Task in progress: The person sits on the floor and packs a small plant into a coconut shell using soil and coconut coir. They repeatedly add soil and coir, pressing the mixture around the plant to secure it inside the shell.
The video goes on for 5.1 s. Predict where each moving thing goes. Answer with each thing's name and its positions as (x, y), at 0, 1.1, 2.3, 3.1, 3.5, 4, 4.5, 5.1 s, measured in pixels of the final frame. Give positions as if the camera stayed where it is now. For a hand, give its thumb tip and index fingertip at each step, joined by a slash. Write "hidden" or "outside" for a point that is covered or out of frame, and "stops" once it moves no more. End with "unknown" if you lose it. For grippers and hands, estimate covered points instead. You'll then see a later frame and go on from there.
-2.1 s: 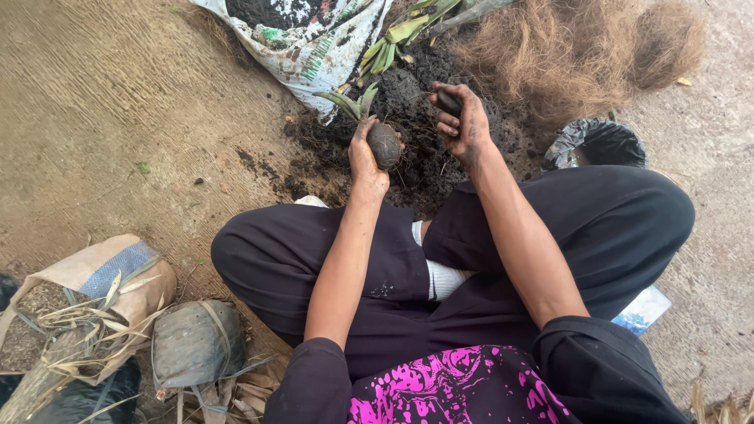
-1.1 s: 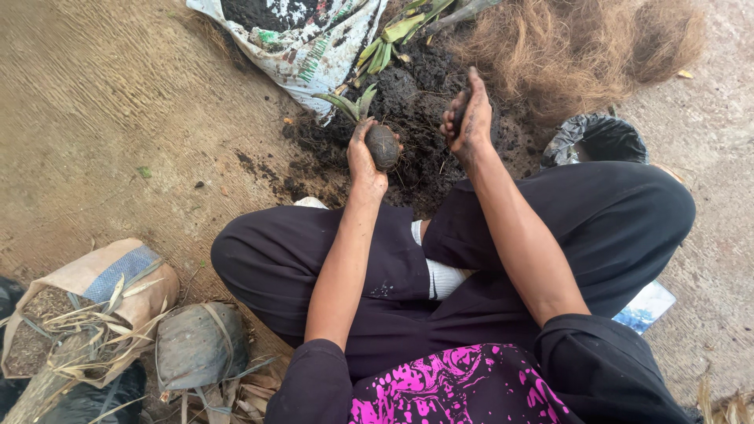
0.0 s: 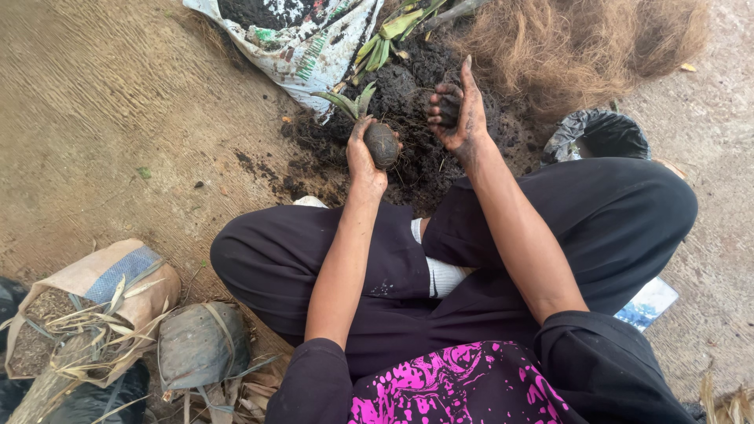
small clump of dark wet soil: (449, 110) (446, 119) (421, 109) (403, 122) hidden hidden hidden hidden
left hand: (367, 119)/(374, 120) (367, 119)/(375, 120) (357, 118)/(375, 115) (361, 116)/(381, 109) (378, 115)/(383, 114) (375, 116)/(386, 112) (332, 117)/(369, 102) (366, 119)/(388, 112)
right hand: (472, 60)/(444, 89) (445, 73)/(431, 94) (417, 101)/(410, 98) (386, 129)/(388, 119) (397, 103)/(392, 100) (403, 107)/(385, 112) (386, 125)/(382, 112) (390, 130)/(392, 118)

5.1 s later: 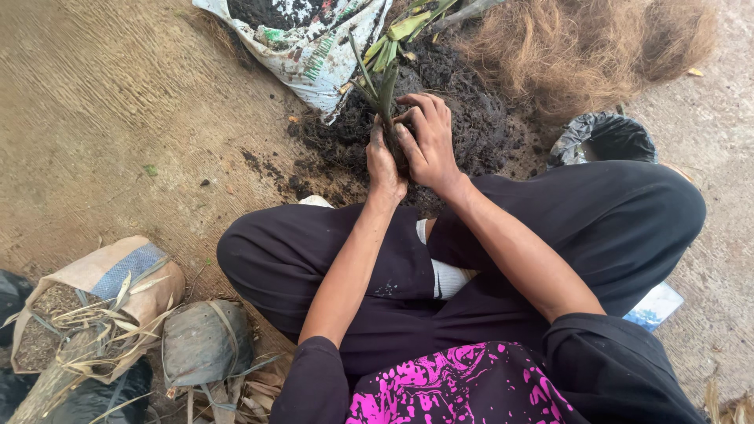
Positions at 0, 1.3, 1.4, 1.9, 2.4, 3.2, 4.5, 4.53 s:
small plant with dark soil root ball: (396, 144) (425, 131) (429, 131) (430, 134) (387, 130) (392, 143) (405, 148) (405, 148)
left hand: (374, 121)/(395, 114) (424, 138)/(403, 100) (433, 142)/(415, 100) (436, 143)/(417, 107) (358, 111)/(385, 104) (367, 129)/(381, 111) (383, 123)/(402, 122) (383, 123)/(403, 122)
right hand: (398, 131)/(400, 119) (424, 106)/(409, 98) (430, 108)/(406, 108) (426, 116)/(419, 120) (390, 121)/(394, 96) (390, 127)/(386, 116) (421, 109)/(402, 113) (420, 111)/(402, 112)

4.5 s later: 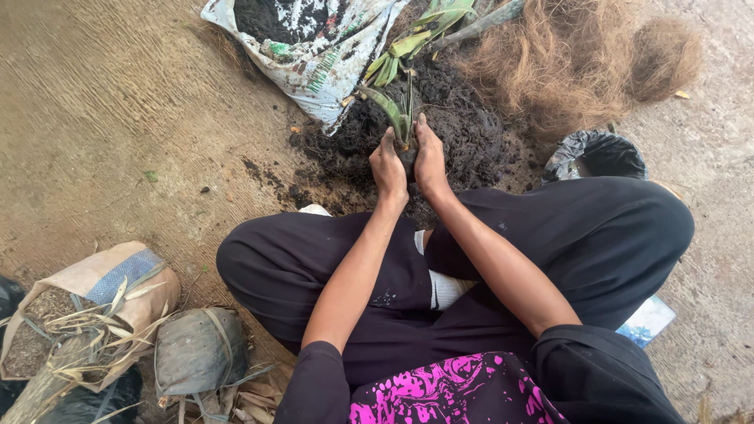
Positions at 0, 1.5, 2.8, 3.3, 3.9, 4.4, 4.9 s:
small plant with dark soil root ball: (408, 155) (404, 151) (393, 138) (397, 147) (392, 141) (412, 145) (407, 146)
left hand: (387, 130)/(407, 130) (376, 128)/(401, 132) (368, 119)/(393, 120) (381, 126)/(398, 122) (367, 124)/(389, 122) (382, 132)/(399, 113) (377, 130)/(389, 123)
right hand: (423, 120)/(405, 120) (430, 117)/(410, 122) (410, 125)/(403, 122) (413, 128)/(404, 118) (412, 121)/(407, 122) (437, 115)/(414, 107) (426, 115)/(404, 128)

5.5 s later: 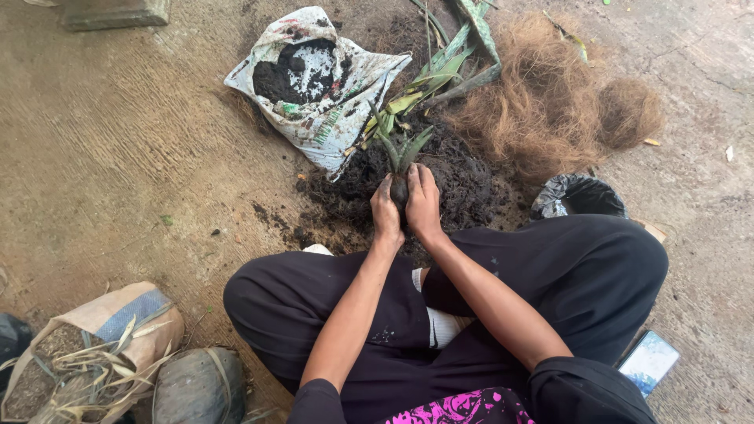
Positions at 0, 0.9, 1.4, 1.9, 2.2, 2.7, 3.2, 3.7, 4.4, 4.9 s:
left hand: (386, 178)/(400, 171) (379, 179)/(382, 166) (390, 180)/(399, 166) (407, 187)/(410, 177) (403, 186)/(409, 180) (400, 188)/(405, 172) (399, 183)/(407, 176) (367, 174)/(385, 164) (378, 186)/(374, 159) (377, 169)/(388, 169)
right hand: (413, 169)/(407, 166) (408, 176)/(393, 176) (425, 152)/(402, 166) (417, 170)/(397, 167) (420, 165)/(404, 164) (425, 154)/(398, 167) (426, 158)/(393, 175) (415, 151)/(401, 164) (428, 154)/(398, 163) (422, 154)/(400, 164)

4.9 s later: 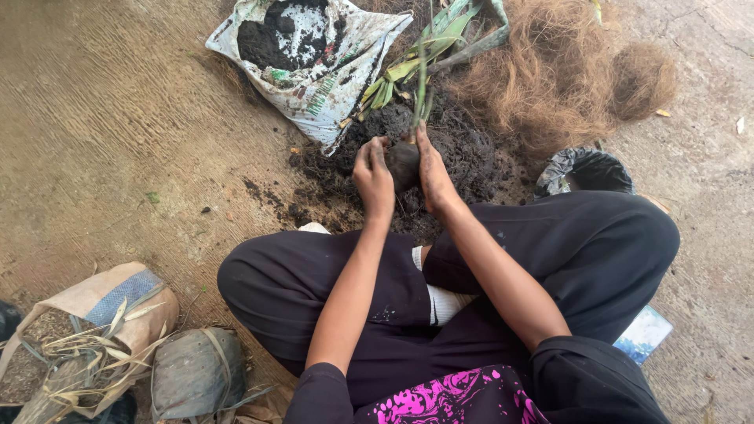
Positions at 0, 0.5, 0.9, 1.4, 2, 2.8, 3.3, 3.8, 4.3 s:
small plant with dark soil root ball: (403, 163) (407, 163) (378, 155) (390, 164) (393, 159) (383, 166) (396, 160) (380, 161) (403, 166)
left hand: (376, 144)/(388, 143) (372, 153)/(396, 141) (350, 145)/(384, 135) (377, 144)/(392, 131) (358, 143)/(383, 136) (369, 149)/(405, 138) (365, 145)/(383, 139) (358, 145)/(386, 129) (397, 161)/(407, 137)
right hand: (425, 128)/(401, 138) (435, 132)/(413, 127) (428, 121)/(415, 116) (394, 151)/(395, 116) (403, 140)/(397, 138) (380, 169)/(376, 153) (415, 137)/(412, 124) (384, 160)/(384, 125) (442, 126)/(424, 116)

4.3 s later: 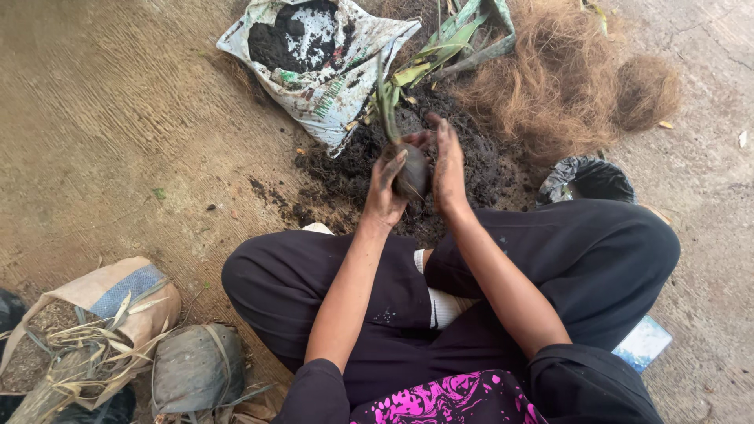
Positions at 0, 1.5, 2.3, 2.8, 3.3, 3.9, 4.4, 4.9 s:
small plant with dark soil root ball: (408, 168) (392, 169) (403, 165) (396, 171) (396, 176) (385, 174) (398, 166) (399, 160)
left hand: (402, 163)/(412, 140) (371, 148)/(400, 144) (372, 151)/(406, 139) (359, 151)/(404, 144) (354, 155)/(395, 152) (352, 142)/(387, 144) (372, 148)/(386, 147) (368, 144)/(389, 140)
right hand: (447, 129)/(429, 119) (407, 166)/(417, 130) (389, 162)/(407, 130) (400, 160)/(425, 123) (420, 151)/(438, 123) (421, 144)/(432, 125) (412, 148)/(416, 134) (407, 153)/(411, 136)

